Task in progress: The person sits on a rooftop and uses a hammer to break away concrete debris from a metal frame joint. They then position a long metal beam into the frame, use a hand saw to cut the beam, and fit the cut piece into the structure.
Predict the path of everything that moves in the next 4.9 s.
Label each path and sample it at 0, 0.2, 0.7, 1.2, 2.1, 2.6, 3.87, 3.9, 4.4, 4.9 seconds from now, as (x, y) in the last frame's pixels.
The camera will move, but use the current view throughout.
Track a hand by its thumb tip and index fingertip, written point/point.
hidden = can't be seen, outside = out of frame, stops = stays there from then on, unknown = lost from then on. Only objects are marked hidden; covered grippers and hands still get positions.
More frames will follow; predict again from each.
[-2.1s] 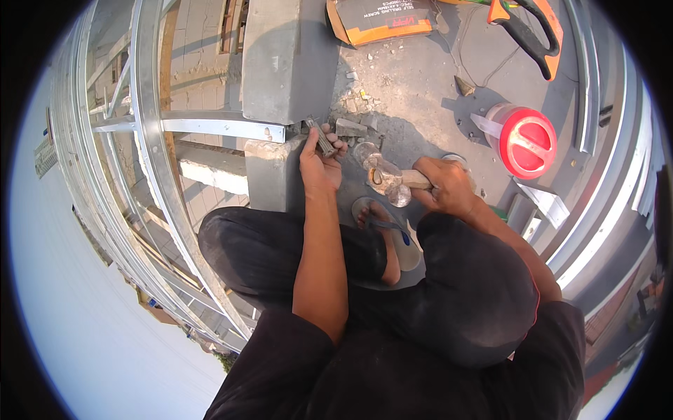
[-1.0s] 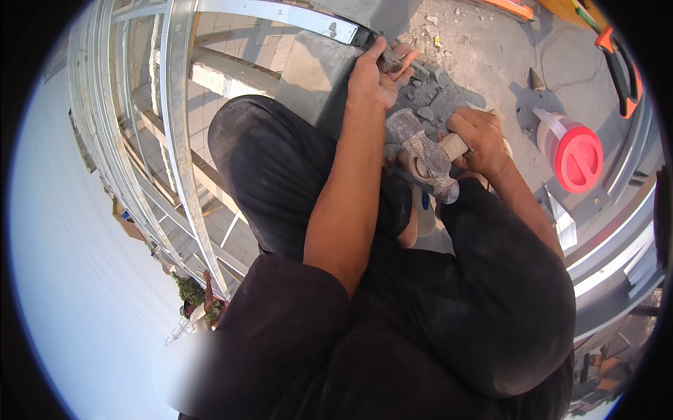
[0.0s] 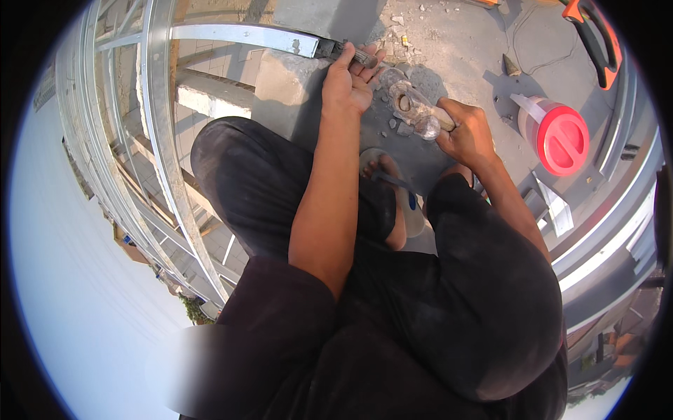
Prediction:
wooden-handled hammer: (431, 113) (446, 94) (496, 107) (559, 124) (420, 126) (421, 128) (419, 124) (426, 123) (442, 129) (452, 134)
short steel chisel: (360, 57) (385, 86) (378, 70) (382, 56) (379, 56) (375, 59) (370, 59) stops
left hand: (349, 46)/(356, 49) (381, 70)/(386, 74) (382, 58)/(389, 69) (386, 48)/(394, 60) (380, 47)/(383, 61) (382, 49)/(387, 65) (375, 48)/(380, 65) (374, 48)/(379, 65) (373, 46)/(378, 60) (374, 46)/(381, 58)
right hand: (430, 124)/(437, 112) (439, 110)/(446, 107) (481, 120)/(483, 117) (545, 90)/(546, 98) (425, 100)/(419, 104) (425, 100)/(416, 103) (431, 103)/(420, 105) (437, 104)/(425, 105) (451, 112)/(437, 112) (454, 117)/(444, 118)

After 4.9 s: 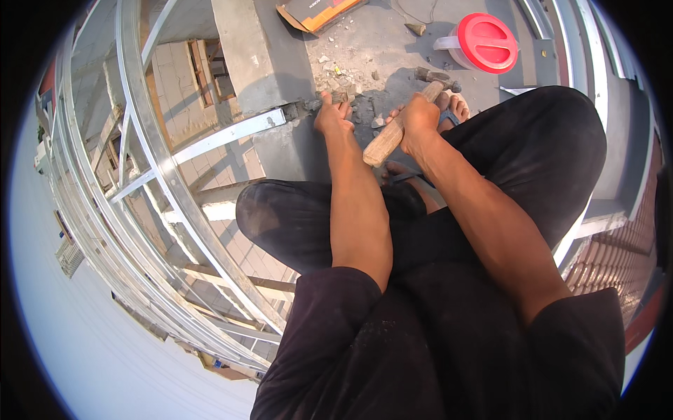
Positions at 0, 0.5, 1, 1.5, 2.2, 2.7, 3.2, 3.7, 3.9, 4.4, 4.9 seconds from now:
wooden-handled hammer: (414, 110) (392, 126) (375, 127) (392, 102) (395, 99) (405, 79) (421, 74) (398, 105) (391, 115) (410, 100) (409, 71)
short steel chisel: (326, 101) (331, 97) (324, 102) (318, 103) (319, 94) (320, 98) (321, 97) (322, 96) (323, 98) (321, 102) (352, 101)
left hand: (323, 91)/(336, 96) (322, 88)/(335, 96) (314, 90)/(330, 98) (310, 91)/(329, 99) (312, 97)/(321, 90) (308, 100)/(319, 92) (311, 100)/(318, 95) (314, 96)/(321, 92) (314, 99)/(322, 96) (313, 98)/(324, 98) (354, 93)/(360, 106)
right hand: (406, 97)/(400, 104) (383, 107)/(376, 114) (359, 107)/(360, 118) (383, 88)/(386, 96) (386, 88)/(385, 97) (394, 73)/(393, 85) (411, 64)/(404, 75) (388, 88)/(388, 101) (378, 96)/(379, 110) (400, 81)/(396, 95) (396, 64)/(412, 69)

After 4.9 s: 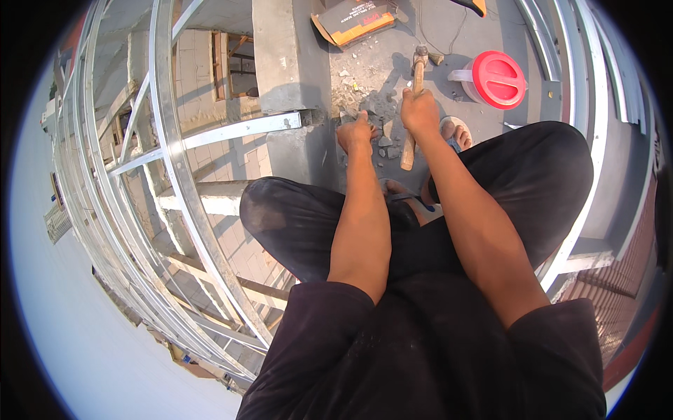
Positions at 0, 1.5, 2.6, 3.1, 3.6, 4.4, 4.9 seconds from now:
wooden-handled hammer: (416, 97) (403, 63) (403, 63) (403, 63) (403, 63) hidden hidden
long galvanized metal beam: (172, 149) (172, 149) (172, 149) (191, 144) (201, 144) (166, 158) (162, 159)
left hand: (362, 111)/(366, 125) (276, 187)/(288, 188) (254, 196)/(284, 189) (234, 145)/(258, 124) (233, 144)/(249, 118) (240, 146)/(249, 125) (236, 150)/(246, 125)
right hand: (406, 89)/(419, 96) (326, 128)/(336, 116) (239, 121)/(256, 100) (232, 150)/(265, 131) (240, 142)/(266, 123) (242, 139)/(269, 129) (246, 134)/(262, 127)

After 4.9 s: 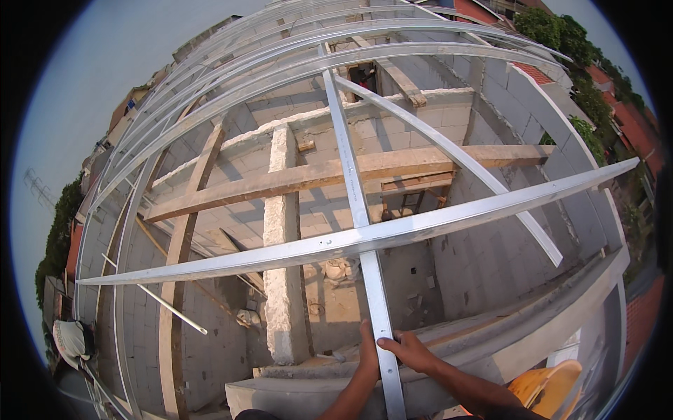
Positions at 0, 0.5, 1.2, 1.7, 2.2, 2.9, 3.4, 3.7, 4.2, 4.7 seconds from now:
long galvanized metal beam: (365, 237) (367, 238) (380, 277) (370, 230) (368, 236) (381, 306) (385, 304) (391, 299) (372, 242) (375, 241)
left hand: (361, 321)/(388, 325) (361, 319)/(387, 325) (363, 320)/(382, 318) (371, 329)/(376, 326) (372, 327)/(394, 329) (394, 312)/(407, 328) (400, 310)/(410, 325) (410, 309)/(422, 326) (393, 316)/(404, 321) (403, 322)/(411, 324)
right hand: (380, 342)/(383, 342) (381, 340)/(382, 342) (385, 345)/(390, 348) (389, 346)/(392, 340) (395, 351)/(395, 342) (396, 340)/(400, 328) (408, 335)/(402, 333) (418, 333)/(410, 334) (401, 345)/(415, 328) (413, 338)/(415, 327)

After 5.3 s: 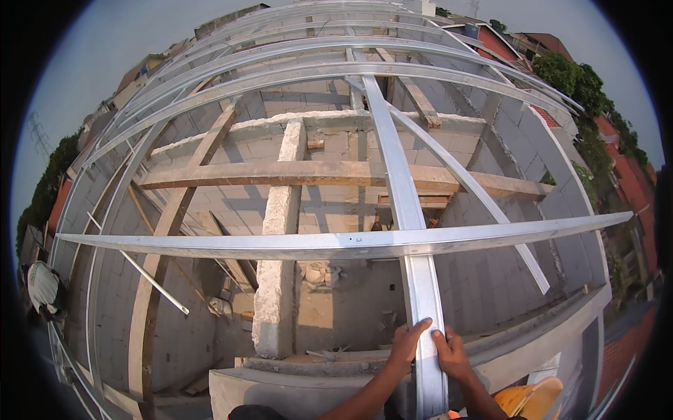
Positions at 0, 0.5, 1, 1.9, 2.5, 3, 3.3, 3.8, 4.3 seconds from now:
long galvanized metal beam: (413, 239) (420, 286) (437, 317) stops
gray concrete chunk: hidden hidden hidden (380, 417) (380, 417) (383, 412) (391, 415) (407, 418) hidden
left hand: (426, 319)/(431, 324) (432, 318)/(439, 323) (368, 371)/(351, 371) (369, 362)/(344, 360) (361, 354)/(333, 352) (371, 367)/(354, 370) (370, 370)/(355, 374) stops
right hand: (436, 333)/(434, 326) (441, 328)/(438, 328) (466, 361)/(471, 356) (475, 363)/(486, 354) outside outside/(392, 415) (388, 415)/(427, 406) (394, 417)/(407, 415) (405, 414)/(459, 383)

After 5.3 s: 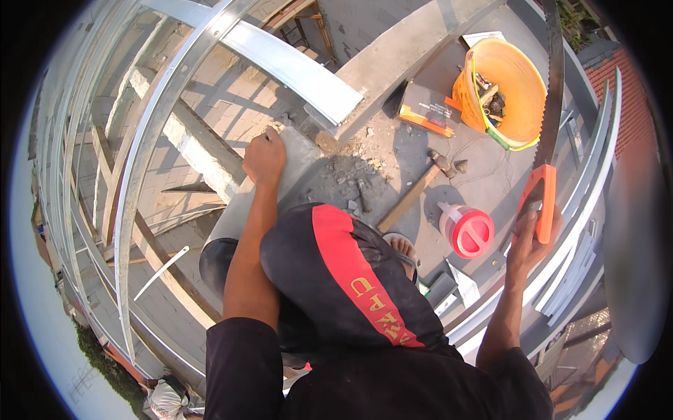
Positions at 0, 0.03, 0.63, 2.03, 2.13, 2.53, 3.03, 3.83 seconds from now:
orange-handled hand saw: (547, 147) (543, 155) (379, 190) (330, 144) (330, 146) (324, 136) (327, 141) (351, 162)
right hand: (532, 209)/(542, 198) (528, 225)/(536, 210) (412, 248)/(414, 225) (368, 211)/(366, 175) (365, 213)/(365, 176) (360, 202)/(360, 164) (372, 204)/(366, 171) (390, 219)/(385, 187)

